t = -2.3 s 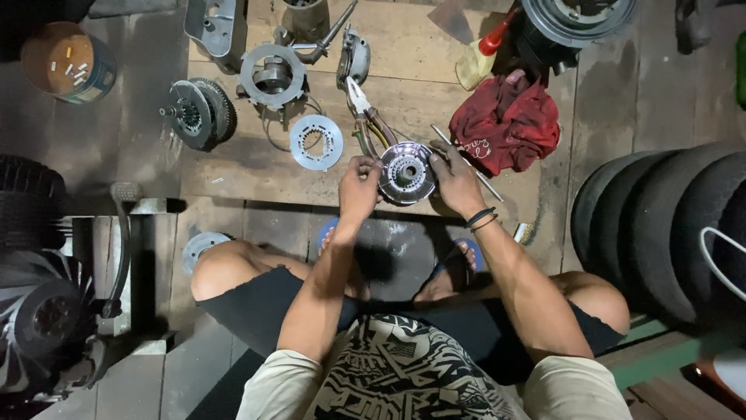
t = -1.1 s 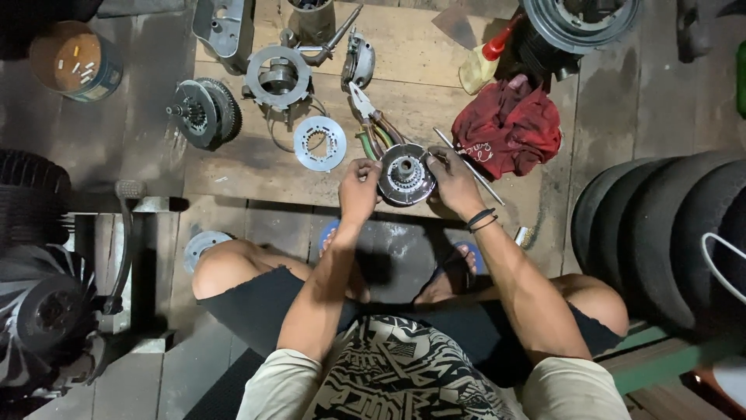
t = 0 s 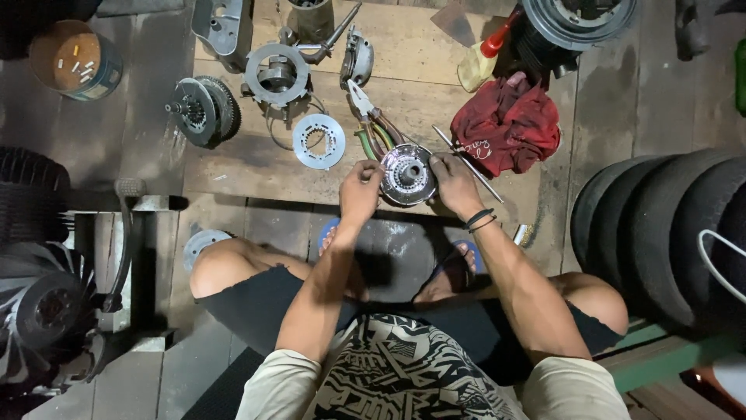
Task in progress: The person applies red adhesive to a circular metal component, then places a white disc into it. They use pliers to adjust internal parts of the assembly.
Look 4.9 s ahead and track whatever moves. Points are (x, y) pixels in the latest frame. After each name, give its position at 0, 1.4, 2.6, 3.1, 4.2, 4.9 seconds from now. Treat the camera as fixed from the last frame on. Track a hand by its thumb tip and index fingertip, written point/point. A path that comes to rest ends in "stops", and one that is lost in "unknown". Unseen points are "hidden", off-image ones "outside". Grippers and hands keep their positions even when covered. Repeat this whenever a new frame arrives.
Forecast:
left hand: (383, 170)/(380, 170) (356, 155)/(375, 144) (390, 186)/(384, 182) (390, 181)/(389, 181) (393, 183)/(391, 183) (378, 165)/(381, 176)

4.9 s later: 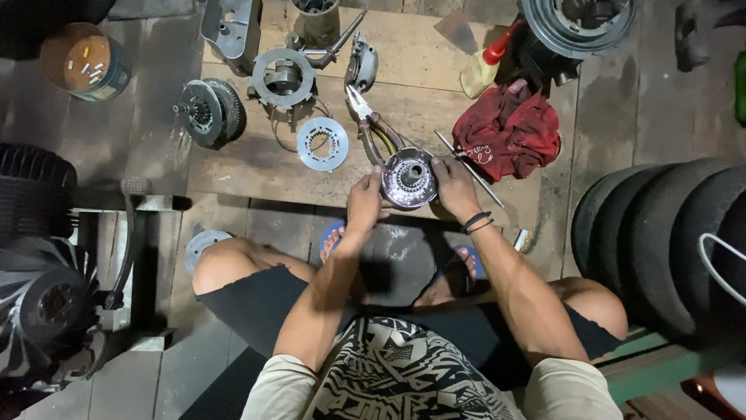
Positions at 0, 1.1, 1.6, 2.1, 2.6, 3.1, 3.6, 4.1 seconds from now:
round metal clutch assembly with gear hub: (409, 178) (437, 169) (453, 154) (451, 156) (448, 155) (455, 154) stops
brown-handled pliers: (367, 123) (386, 115) (375, 155) (376, 156) (385, 148) stops
green and yellow-handled pliers: (381, 136) (381, 136) (381, 136) (381, 136) (381, 136) (430, 136) (421, 130) (400, 159)
left hand: (381, 168)/(384, 179) (391, 141)/(375, 136) (361, 174)/(352, 163) (372, 164)/(359, 159) (379, 152)/(363, 150) (394, 125)/(403, 123) (386, 121)/(400, 118) (372, 150)/(387, 138)
right hand: (432, 158)/(431, 164) (468, 155)/(463, 154) (492, 144)/(480, 148) (489, 147)/(480, 147) (481, 146)/(476, 142) (489, 147)/(483, 146) stops

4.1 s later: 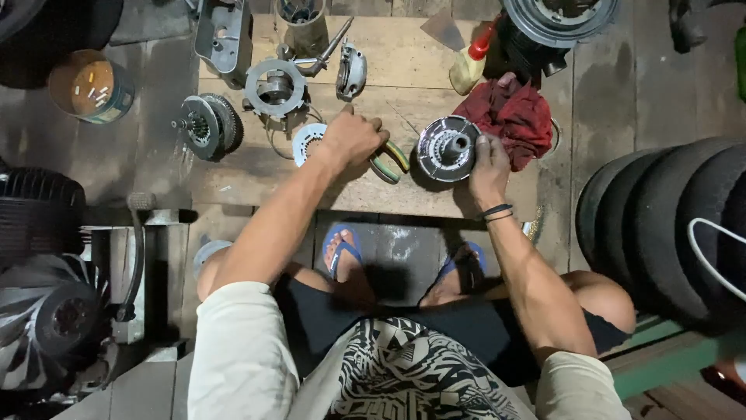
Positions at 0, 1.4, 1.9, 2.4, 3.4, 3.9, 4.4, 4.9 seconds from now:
round metal clutch assembly with gear hub: (448, 149) (417, 182) stops
left hand: (365, 151)/(379, 139) (381, 185)/(398, 149) (384, 181)/(398, 151) (385, 190)/(400, 151) (399, 214)/(403, 158) (404, 218)/(394, 164) (395, 178)/(409, 158) (327, 155)/(338, 133)
right hand: (484, 138)/(473, 141) (443, 161)/(437, 162) (441, 163)/(438, 167) (439, 162)/(437, 164) (437, 158)/(435, 161) stops

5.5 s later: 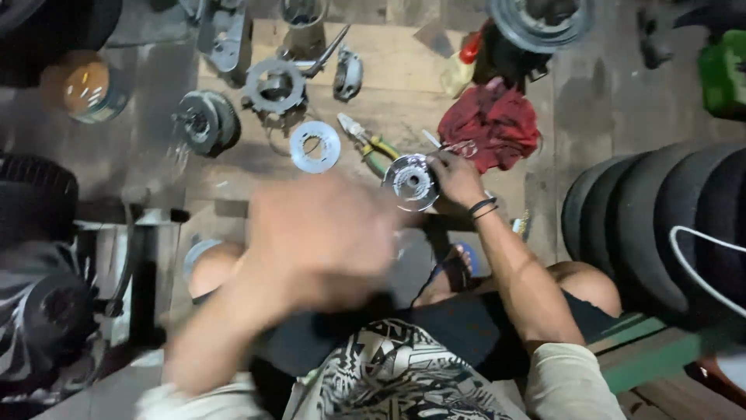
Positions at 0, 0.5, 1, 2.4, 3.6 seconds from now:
left hand: (353, 148)/(362, 127) (389, 189)/(384, 190) (392, 193)/(388, 191) (384, 184)/(385, 183) (374, 177)/(376, 176)

